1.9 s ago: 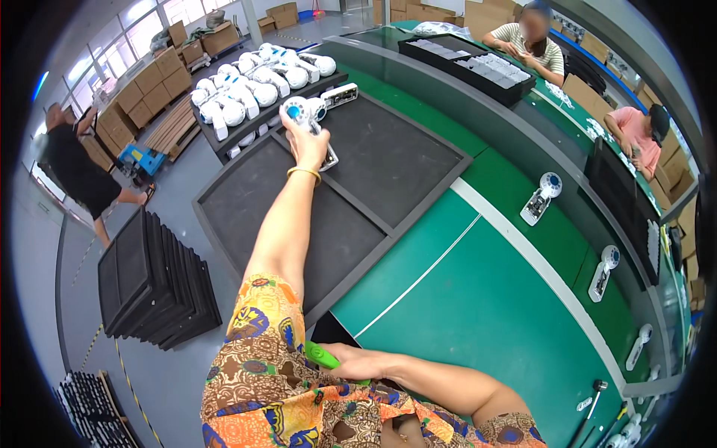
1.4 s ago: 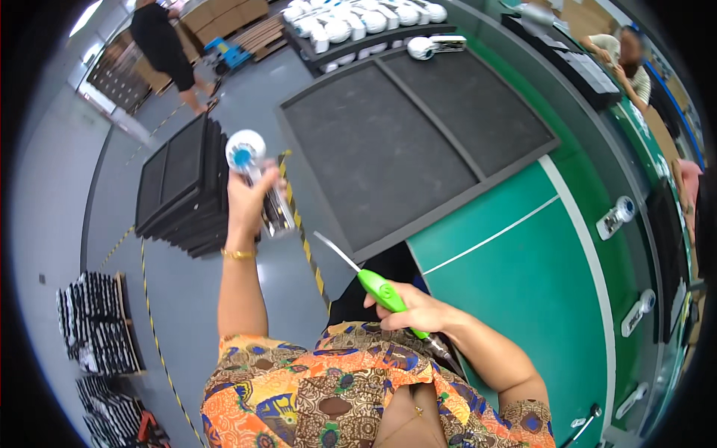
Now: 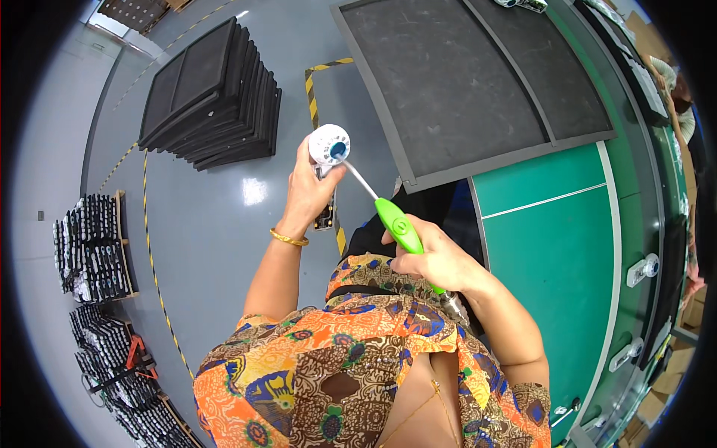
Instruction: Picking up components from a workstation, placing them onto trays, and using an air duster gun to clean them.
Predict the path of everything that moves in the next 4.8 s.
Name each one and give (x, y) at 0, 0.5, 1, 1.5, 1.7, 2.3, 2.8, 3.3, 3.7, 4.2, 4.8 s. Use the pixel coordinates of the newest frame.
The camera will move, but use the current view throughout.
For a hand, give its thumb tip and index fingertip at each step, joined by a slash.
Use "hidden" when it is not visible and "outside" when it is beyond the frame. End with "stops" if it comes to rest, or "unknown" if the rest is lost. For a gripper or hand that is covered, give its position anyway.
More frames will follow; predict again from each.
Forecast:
green air duster gun: (399, 226) (395, 248) (391, 228) hidden hidden hidden (404, 223) (430, 237) (395, 238) (392, 236) (394, 263)
white handheld fan: (327, 170) (325, 173) (302, 110) (628, 179) (635, 208) (634, 305) stops
white handheld fan: (522, 3) (522, 3) (522, 3) (522, 3) (522, 3) outside (521, 3) (307, 131) (336, 181) (338, 185) (326, 184)
left hand: (341, 168)/(317, 135) (338, 165)/(330, 143) (318, 110)/(313, 90) (626, 189)/(636, 161) (637, 206)/(648, 172) (497, 15)/outside outside (290, 78)/(300, 68) (313, 124)/(331, 125) (319, 130)/(332, 129) (311, 127)/(325, 127)
right hand: (397, 262)/(392, 239) (401, 286)/(392, 266) (389, 271)/(381, 253) (390, 244)/(371, 226) (400, 244)/(380, 235) (412, 219)/(385, 227) (402, 253)/(387, 236) (412, 285)/(403, 252) (392, 275)/(389, 250) (390, 274)/(387, 250) (400, 292)/(399, 271)

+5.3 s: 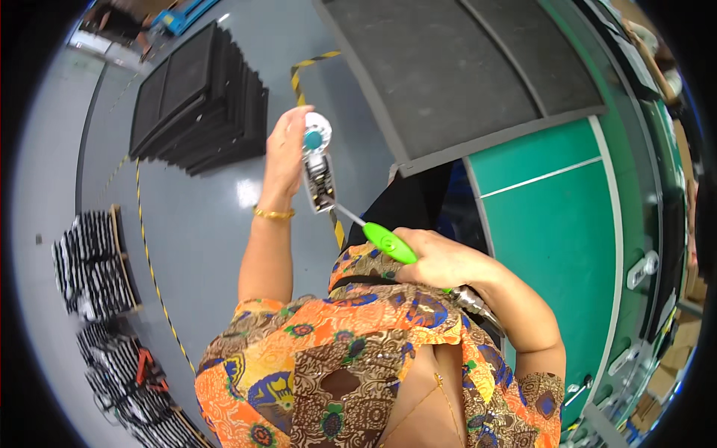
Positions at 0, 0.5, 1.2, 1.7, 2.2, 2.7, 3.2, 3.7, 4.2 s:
green air duster gun: (390, 243) (545, 208) (533, 197) (532, 184) (565, 202) (564, 195) (558, 189) (558, 184) (557, 191)
white handheld fan: (318, 161) (569, 56) (627, 148) (629, 160) stops
black foam tray: (462, 69) (462, 69) (462, 69) (442, 53) (379, 76) (174, 74) (168, 104) (178, 103) (188, 84)
left hand: (295, 113)/(310, 111) outside (612, 140)/(613, 117) (377, 68)/(332, 38) (251, 99)/(247, 95) (143, 125)/(142, 132) (189, 85)/(195, 84) (177, 139)/(170, 150) (206, 96)/(209, 103)
right hand: (399, 277)/(394, 255) (530, 232)/(522, 208) (528, 211)/(513, 186) (520, 193)/(515, 173) (553, 201)/(552, 191) (545, 192)/(553, 191) (540, 198)/(548, 194) (539, 195)/(547, 191) (536, 200)/(542, 196)

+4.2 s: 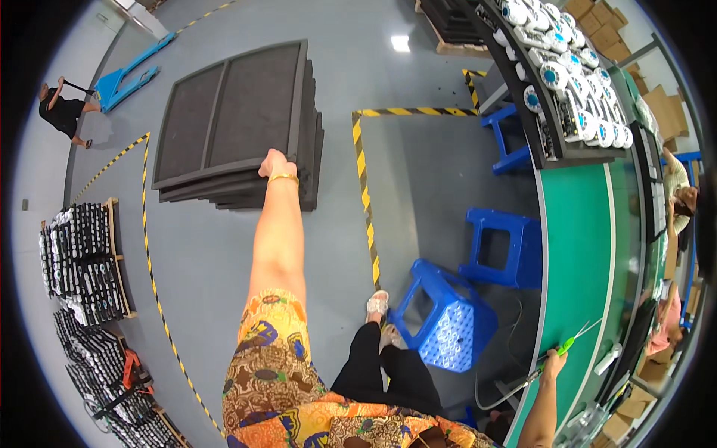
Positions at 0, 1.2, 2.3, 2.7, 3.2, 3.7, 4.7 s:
green air duster gun: (565, 347) (549, 328) (577, 285) (643, 250) (618, 291) (611, 289) (605, 297)
white handheld fan: hidden (522, 81) (531, 79) (611, 145) (613, 217) (620, 227) (636, 234)
black foam tray: (235, 115) (249, 94) stops
left hand: (265, 151)/(265, 158) (338, 285)/(333, 267) (543, 74)/(521, 56) (607, 132)/(608, 149) (600, 197)/(598, 210) (597, 204)/(593, 213) (599, 211)/(594, 224)
right hand: (549, 350)/(554, 345) (539, 334)/(547, 335) (571, 286)/(575, 284) (643, 247)/(629, 241) (617, 293)/(609, 294) (609, 296)/(604, 294) (604, 309)/(597, 306)

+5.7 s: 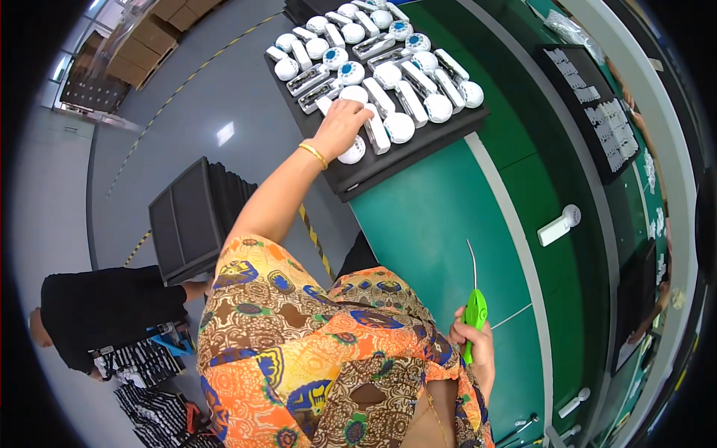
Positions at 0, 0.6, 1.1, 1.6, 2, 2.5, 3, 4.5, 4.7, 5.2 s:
green air duster gun: (475, 312) (445, 291) (439, 295) (451, 297) (428, 303) (443, 305) (517, 331) hidden hidden hidden
white handheld fan: (342, 134) (353, 131) (396, 212) (403, 222) (399, 216) (420, 214) (549, 174) hidden hidden hidden
left hand: (357, 120)/(370, 115) (348, 142)/(353, 114) (405, 213)/(413, 196) (413, 225)/(422, 204) (409, 215)/(418, 199) (435, 219)/(439, 200) (541, 188)/(550, 160) (212, 270)/(217, 280) (208, 266)/(205, 277) (214, 212)/(204, 224)
right hand: (457, 326)/(459, 315) (424, 312)/(425, 298) (421, 314)/(427, 301) (428, 317)/(432, 306) (414, 328)/(417, 316) (425, 328)/(427, 317) (505, 328)/(519, 332) (256, 174)/(262, 171) (244, 161)/(250, 162) (226, 153)/(231, 154)

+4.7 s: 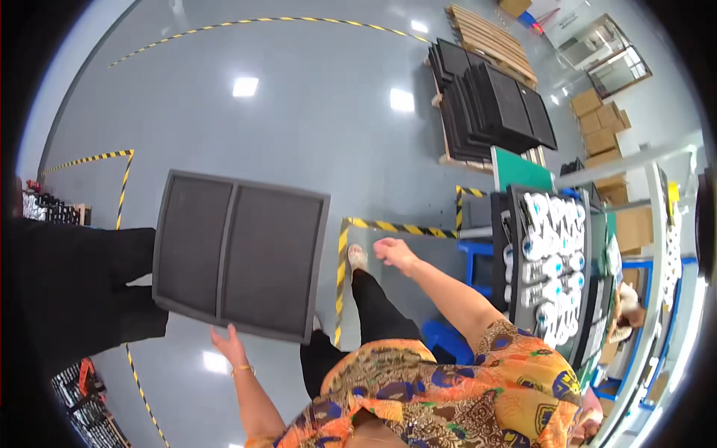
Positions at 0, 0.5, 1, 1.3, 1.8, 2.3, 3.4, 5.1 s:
black foam tray: (240, 255) (240, 255) (242, 234) (240, 228) (241, 230) (220, 253) (498, 3) (571, 104)
stack of black foam trays: (243, 258) (243, 258) (251, 232) (250, 228) (253, 229) (240, 245) (482, 32) (543, 108)
left hand: (230, 317)/(213, 320) (277, 257)/(250, 258) (284, 267)/(256, 272) (282, 264)/(255, 269) (284, 264)/(255, 268) (275, 272)/(246, 272) (497, 40)/(504, 30) (565, 123)/(573, 126)
right hand: (376, 239)/(375, 239) (326, 178)/(327, 181) (286, 211)/(295, 216) (286, 213)/(293, 218) (287, 208)/(298, 220) (278, 221)/(284, 243) (487, 79)/(464, 75) (527, 149)/(524, 152)

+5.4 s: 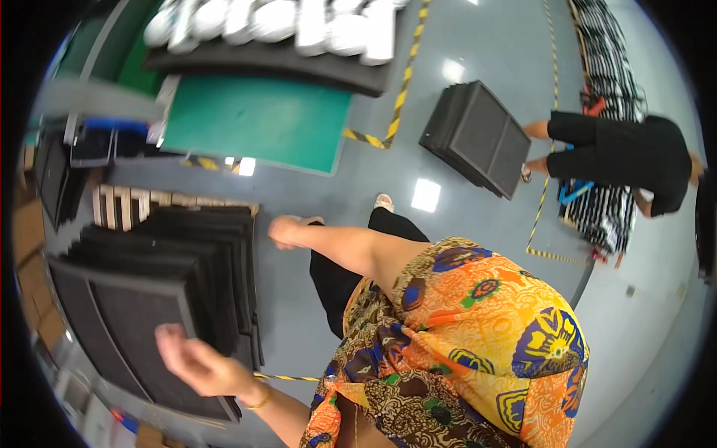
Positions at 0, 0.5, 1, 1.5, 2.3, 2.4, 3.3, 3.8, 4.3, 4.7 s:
stack of black foam trays: (476, 138) (476, 138) (476, 138) (459, 131) (462, 189) (438, 233) outside outside outside hidden
left hand: (195, 331)/(181, 320) (389, 182)/(380, 182) (400, 134)/(393, 138) (418, 142)/(412, 151) (418, 225)/(417, 215) (410, 262)/(409, 249) outside outside outside outside
right hand: (276, 232)/(277, 236) (463, 192)/(461, 189) (475, 176)/(476, 165) (486, 175)/(488, 169) (511, 163)/(504, 159) (499, 188)/(490, 183) outside outside unknown

